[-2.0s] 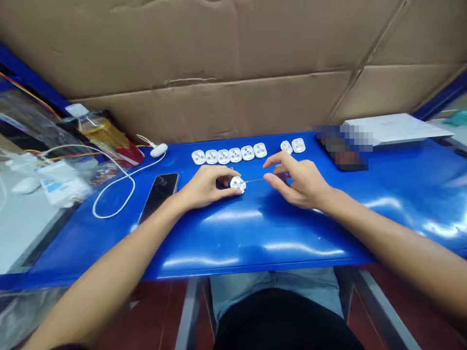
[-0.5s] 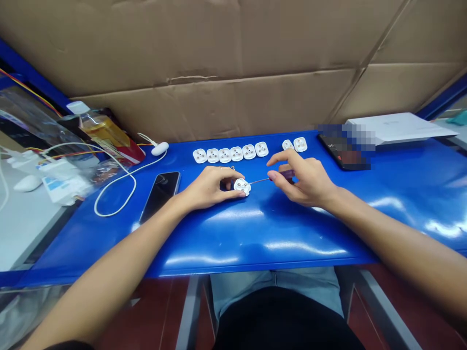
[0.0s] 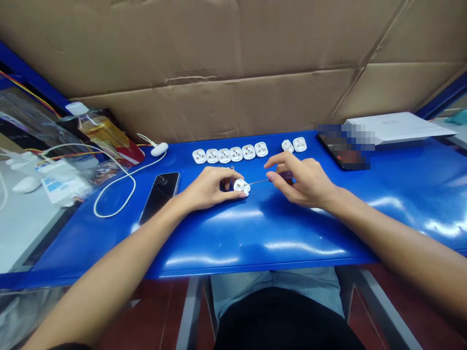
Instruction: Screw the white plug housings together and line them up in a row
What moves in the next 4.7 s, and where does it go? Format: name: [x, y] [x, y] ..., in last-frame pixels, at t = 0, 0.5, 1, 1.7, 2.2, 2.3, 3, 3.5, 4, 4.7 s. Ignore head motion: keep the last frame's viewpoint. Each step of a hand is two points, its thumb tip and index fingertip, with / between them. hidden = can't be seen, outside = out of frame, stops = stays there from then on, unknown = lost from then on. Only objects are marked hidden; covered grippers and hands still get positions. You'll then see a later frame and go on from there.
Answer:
red-handled screwdriver: [269, 179] [270, 177] [269, 178] [268, 174] [267, 176] [267, 176] [269, 168] [260, 169] [262, 186] [287, 156]
white plug housing: [242, 188] [242, 187] [241, 187] [240, 186] [240, 185] [240, 185] [241, 182] [251, 181] [252, 181] [283, 155]
left hand: [247, 195]/[245, 183] [247, 196]/[244, 184] [247, 195]/[244, 183] [246, 194]/[242, 181] [246, 194]/[242, 183] [247, 194]/[241, 183] [246, 190]/[247, 175] [248, 186]/[245, 180] [248, 191]/[247, 184] [247, 191]/[246, 180]
right hand: [270, 175]/[266, 166] [274, 178]/[267, 171] [268, 180]/[265, 173] [268, 177]/[267, 172] [266, 176]/[267, 177] [265, 174]/[267, 178] [266, 164]/[269, 171] [263, 175]/[254, 171] [258, 193]/[251, 185] [283, 161]/[285, 160]

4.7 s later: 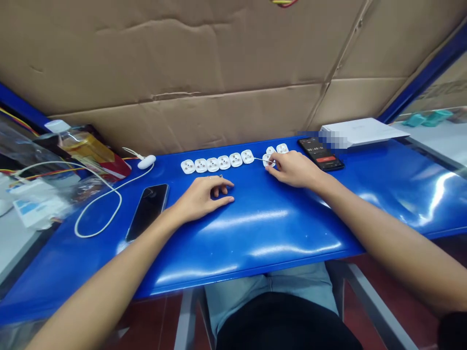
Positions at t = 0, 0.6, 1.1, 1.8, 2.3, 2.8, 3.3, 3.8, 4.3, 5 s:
red-handled screwdriver: [271, 162] [271, 164] [277, 160] [274, 162] [272, 164] [251, 186] [255, 170] [252, 170] [246, 173] [248, 171]
white plug housing: [268, 161] [260, 154] stops
white plug housing: [271, 152] [271, 152] [271, 152] [272, 151] [272, 163] [243, 191] stops
left hand: [235, 198]/[235, 188] [235, 198]/[235, 188] [236, 197]/[235, 188] [235, 196]/[235, 188] [232, 192]/[232, 185] [213, 179]/[214, 177] [216, 182]/[219, 180] [216, 183]/[221, 179] [219, 184]/[223, 179] [225, 177]/[221, 175]
right hand: [269, 168]/[270, 166] [266, 170]/[263, 159] [270, 163]/[275, 156] [272, 162]/[274, 145] [270, 169]/[268, 156] [250, 193]/[239, 185] [255, 173]/[253, 172] [251, 173]/[247, 170] [248, 177]/[240, 173] [251, 175]/[243, 170]

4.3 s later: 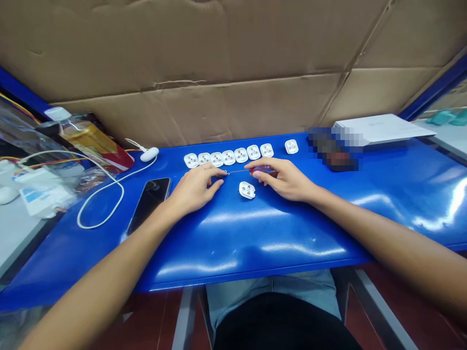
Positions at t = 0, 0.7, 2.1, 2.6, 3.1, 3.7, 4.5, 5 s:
red-handled screwdriver: [252, 169] [255, 167] [261, 175] [269, 173] [270, 178] [270, 178] [268, 182] [267, 185]
small metal screw: [227, 173] [226, 169] [236, 178] [242, 179] [244, 187] [244, 187] [246, 192] [245, 194]
left hand: [223, 180]/[227, 175] [230, 173]/[225, 170] [233, 180]/[233, 178] [250, 197]/[246, 174] [249, 194]/[246, 181] [250, 195]/[247, 182] [248, 195]/[247, 182] [249, 198]/[247, 181]
right hand: [254, 174]/[245, 169] [257, 172]/[249, 166] [262, 179]/[260, 179] [270, 176]/[270, 179] [271, 180]/[273, 181] [270, 179]/[272, 182] [269, 179]/[271, 183] [266, 183]/[268, 187]

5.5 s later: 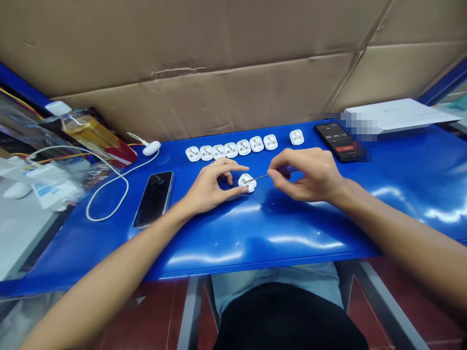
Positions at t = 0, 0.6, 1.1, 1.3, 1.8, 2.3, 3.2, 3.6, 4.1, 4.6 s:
left hand: [249, 191]/[249, 170] [246, 181]/[247, 175] [244, 177]/[244, 175] [245, 179]/[242, 175] [248, 191]/[248, 174] [249, 190]/[249, 176] [251, 190]/[248, 175] [251, 189]/[250, 178] [251, 190]/[251, 181] [252, 190]/[252, 181]

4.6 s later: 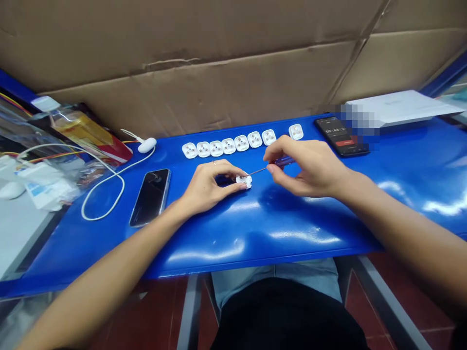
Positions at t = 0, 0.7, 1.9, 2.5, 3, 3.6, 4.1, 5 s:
left hand: [251, 186]/[251, 177] [249, 186]/[250, 174] [250, 189]/[249, 176] [249, 189]/[249, 168] [249, 190]/[247, 173] [248, 190]/[244, 173] stops
right hand: [272, 169]/[266, 164] [269, 170]/[268, 167] [267, 167]/[269, 164] [269, 166]/[269, 157] [271, 158]/[273, 156] [266, 162]/[271, 161] [266, 164]/[269, 162] [265, 167]/[268, 157]

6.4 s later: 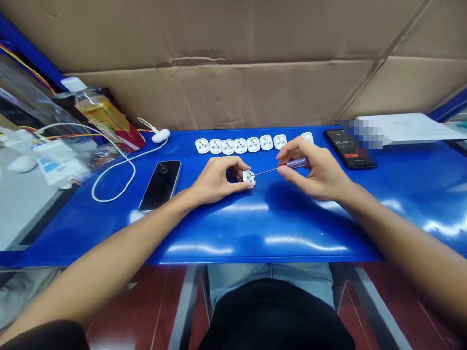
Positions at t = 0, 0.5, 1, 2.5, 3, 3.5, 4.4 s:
red-handled screwdriver: [280, 168] [278, 168] [278, 167] [264, 160] [272, 155] [273, 160] [276, 162]
white plug housing: [249, 178] [248, 179] [247, 178] [231, 182] stops
left hand: [255, 189]/[250, 173] [255, 188]/[250, 174] [254, 188]/[249, 175] [238, 187]/[237, 177] [235, 190]/[241, 176] [235, 173]/[237, 158] [242, 168]/[241, 164]
right hand: [277, 169]/[281, 163] [274, 163]/[280, 166] [275, 167]/[281, 174] [268, 164]/[262, 161] [276, 160]/[268, 156] [280, 163]/[272, 161] [284, 165]/[274, 163]

